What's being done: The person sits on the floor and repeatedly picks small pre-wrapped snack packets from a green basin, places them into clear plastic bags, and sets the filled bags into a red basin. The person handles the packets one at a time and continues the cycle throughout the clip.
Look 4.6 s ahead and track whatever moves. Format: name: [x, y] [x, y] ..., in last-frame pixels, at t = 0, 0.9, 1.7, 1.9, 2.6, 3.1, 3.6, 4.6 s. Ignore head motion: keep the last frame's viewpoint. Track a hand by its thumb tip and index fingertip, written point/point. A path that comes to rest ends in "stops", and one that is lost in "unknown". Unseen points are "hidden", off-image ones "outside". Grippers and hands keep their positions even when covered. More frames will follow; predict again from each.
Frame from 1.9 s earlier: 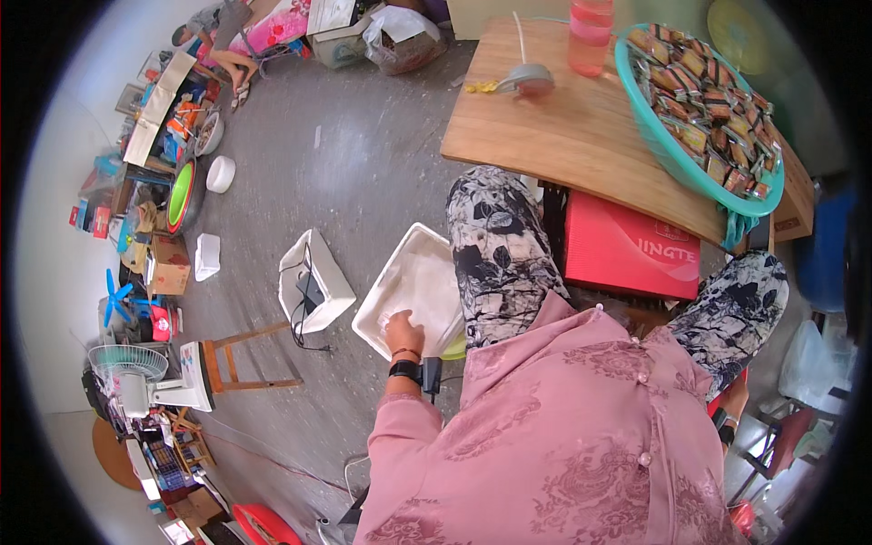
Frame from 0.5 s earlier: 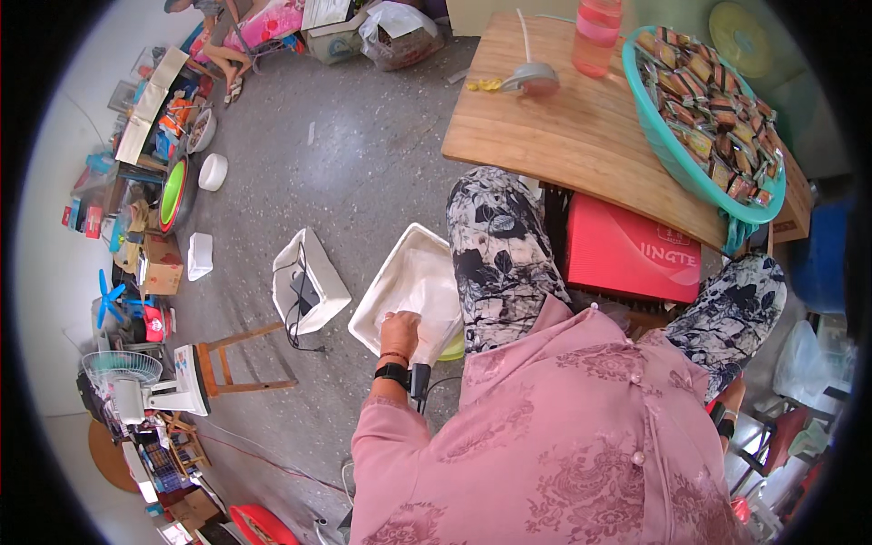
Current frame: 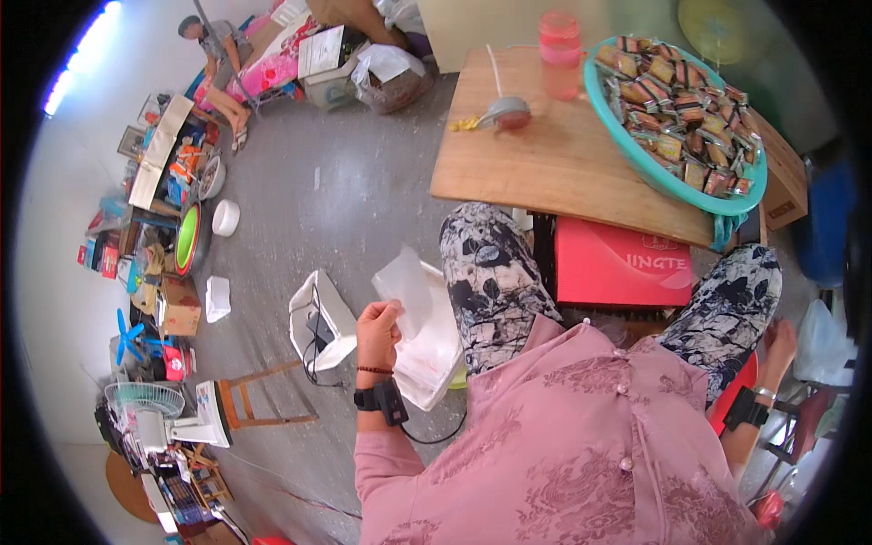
clear plastic bag: [405, 289] [606, 244] [594, 243] [581, 234] [580, 236] [583, 231] [617, 239] [610, 258]
wrapped yellow snack packet: hidden hidden hidden hidden [747, 169] [716, 196] [635, 247] hidden
left hand: [395, 303]/[393, 308] [600, 247]/[586, 245] [578, 218]/[578, 216] [564, 209]/[563, 210] [562, 208]/[561, 211] [565, 203]/[565, 203] [606, 220]/[605, 215] [661, 276]/[661, 267]
right hand: [781, 322]/[779, 317] [619, 236]/[619, 235] [742, 164]/[747, 165] [745, 155]/[757, 155] [756, 179]/[759, 185] [732, 208]/[728, 192] [646, 252]/[645, 237] [622, 264]/[624, 254]

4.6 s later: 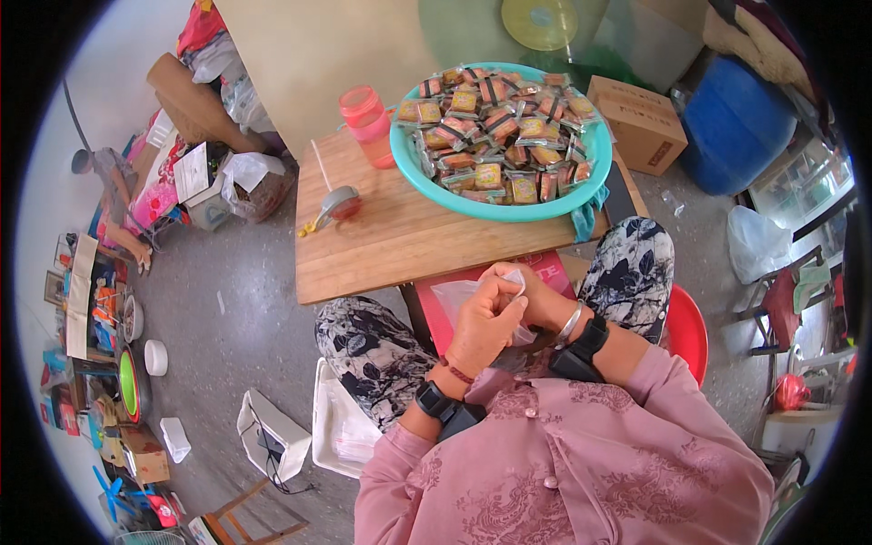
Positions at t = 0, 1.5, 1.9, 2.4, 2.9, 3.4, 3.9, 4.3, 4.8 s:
wrapped yellow snack packet: hidden [581, 112] [561, 145] [498, 275] [500, 293] [514, 297] [496, 307] [483, 315] [479, 322]
left hand: [523, 299]/[521, 291] [453, 299]/[451, 297] [450, 300]/[451, 299] [450, 301]/[451, 299] [490, 304]/[485, 285] [518, 319]/[509, 286] [505, 317]/[503, 285] [448, 307]/[439, 288] [447, 317]/[433, 303]
right hand: [488, 301]/[486, 291] [576, 119]/[591, 111] [567, 158]/[568, 137] [510, 278]/[498, 262] [506, 296]/[506, 282] [514, 299]/[511, 290] [508, 316]/[500, 311] [490, 317]/[480, 307] [481, 322]/[471, 312]

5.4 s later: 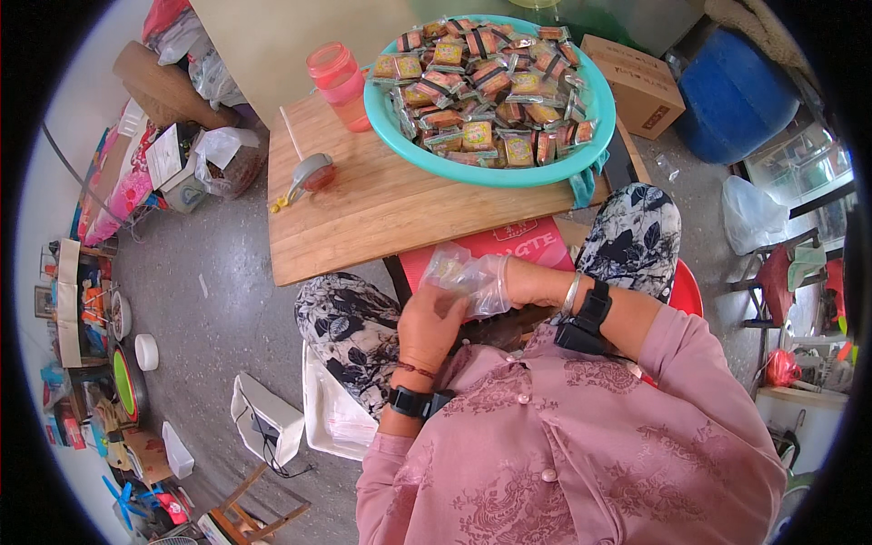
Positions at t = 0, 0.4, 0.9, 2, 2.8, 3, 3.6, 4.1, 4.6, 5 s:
wrapped yellow snack packet: hidden hidden hidden hidden hidden hidden hidden hidden [511, 132] [509, 278]
left hand: [453, 299]/[442, 297] [454, 304]/[445, 298] [443, 308]/[427, 278] [488, 290]/[478, 282] [454, 287]/[453, 272] [454, 287]/[453, 272] [456, 286]/[455, 271] [459, 287]/[457, 271] [462, 287]/[460, 272] [478, 281]/[473, 264]
right hand: [469, 297]/[458, 292] [488, 312]/[477, 315] [485, 311]/[462, 302] [507, 293]/[498, 284] [557, 53]/[561, 38] [559, 58]/[561, 52] [575, 105]/[573, 99] [521, 141]/[532, 99] [526, 156]/[530, 136] [520, 280]/[525, 270]

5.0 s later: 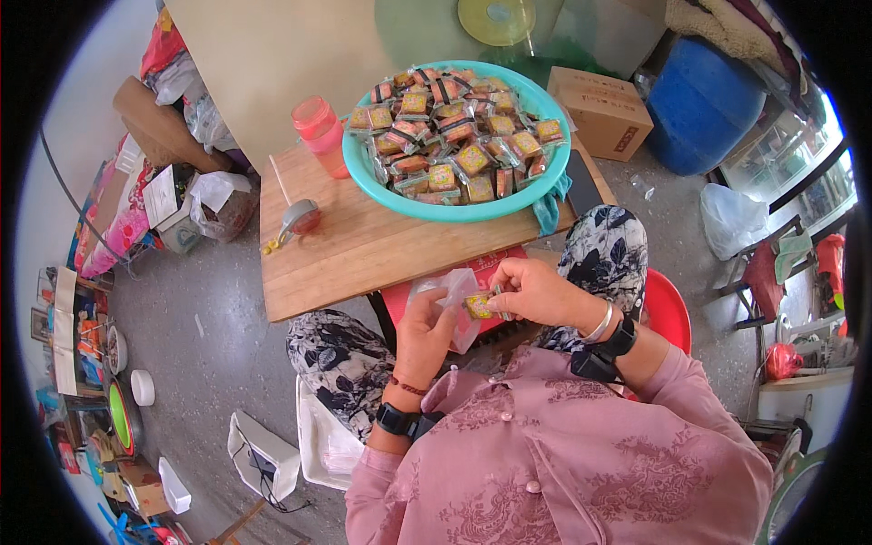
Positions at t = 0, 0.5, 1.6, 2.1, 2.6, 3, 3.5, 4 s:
wrapped yellow snack packet: [548, 131] [548, 131] [548, 131] [548, 131] [546, 131] [552, 128] [519, 211] [490, 311]
left hand: [453, 310]/[448, 295] [486, 319]/[482, 296] [486, 328]/[484, 297] [476, 325]/[474, 301] [472, 325]/[470, 302] [471, 326]/[469, 303] [471, 324]/[470, 303] [475, 319]/[472, 295]
right hand: [491, 306]/[496, 296] [488, 295]/[493, 283] [485, 289]/[484, 277] [530, 244]/[533, 239] [542, 142]/[565, 130] [557, 140]/[567, 133] [540, 220]/[541, 209] [502, 308]/[500, 302]

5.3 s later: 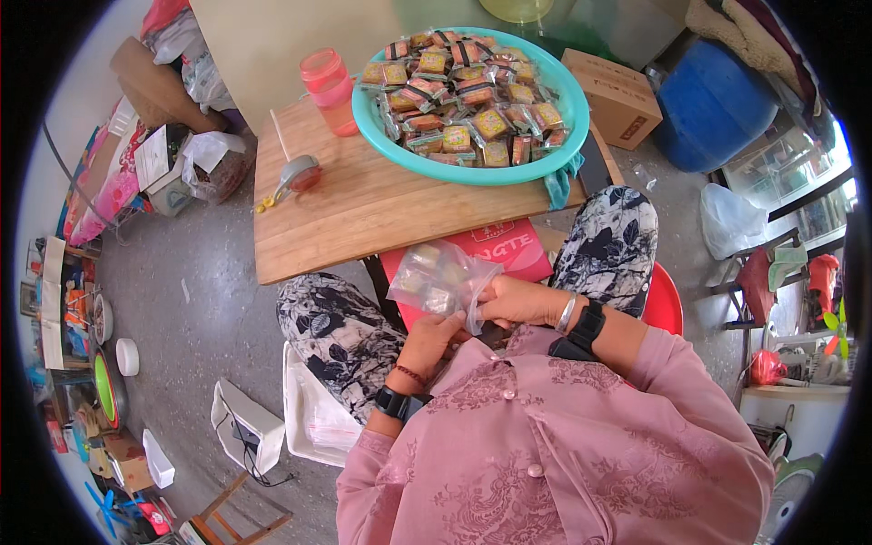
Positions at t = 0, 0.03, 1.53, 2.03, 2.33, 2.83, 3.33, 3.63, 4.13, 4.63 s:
clear plastic bag: [440, 282] [440, 282] [456, 293] [460, 285] [456, 282] [458, 288] [471, 278] [653, 227] [679, 327] [632, 341]
left hand: [459, 315]/[466, 335] [459, 315]/[464, 335] [446, 320]/[448, 302] [456, 323]/[459, 303] [460, 328]/[462, 307] [441, 302]/[447, 285] [434, 303]/[445, 285] [412, 299]/[423, 286] [408, 295]/[419, 284] [401, 293]/[413, 283]
right hand: [473, 314]/[468, 315] [472, 315]/[468, 317] [467, 294]/[456, 286] [474, 295]/[456, 277] [481, 299]/[456, 271] [473, 286]/[449, 270] [492, 273]/[468, 255] [678, 237]/[661, 207] [689, 330]/[683, 323] [644, 341]/[638, 337]

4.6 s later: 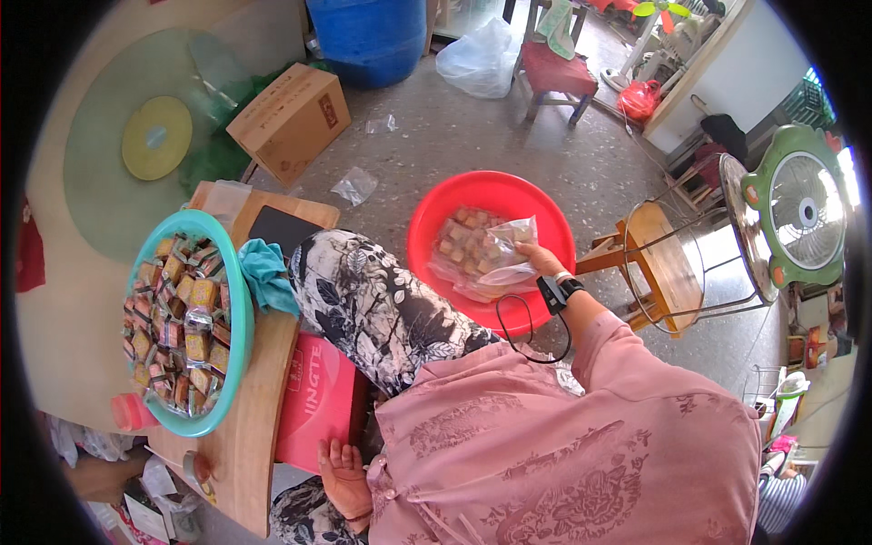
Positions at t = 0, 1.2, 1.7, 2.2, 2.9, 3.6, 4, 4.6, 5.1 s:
clear plastic bag: hidden hidden hidden hidden hidden [394, 524] outside [306, 533] [276, 463]
left hand: [317, 460]/[318, 440] [307, 533]/[306, 520] [415, 540]/[417, 540] [432, 523]/[422, 520] [429, 522]/[412, 520] [409, 530]/[410, 530] outside [304, 535]/[313, 535] [269, 474]/[279, 468]
right hand: [514, 242]/[508, 242] [440, 232]/[432, 237] [400, 260]/[394, 265] [390, 272]/[385, 276] [393, 268]/[387, 271] [445, 202]/[434, 193] [375, 151]/[373, 150] [281, 409]/[280, 402] [278, 458]/[288, 457]

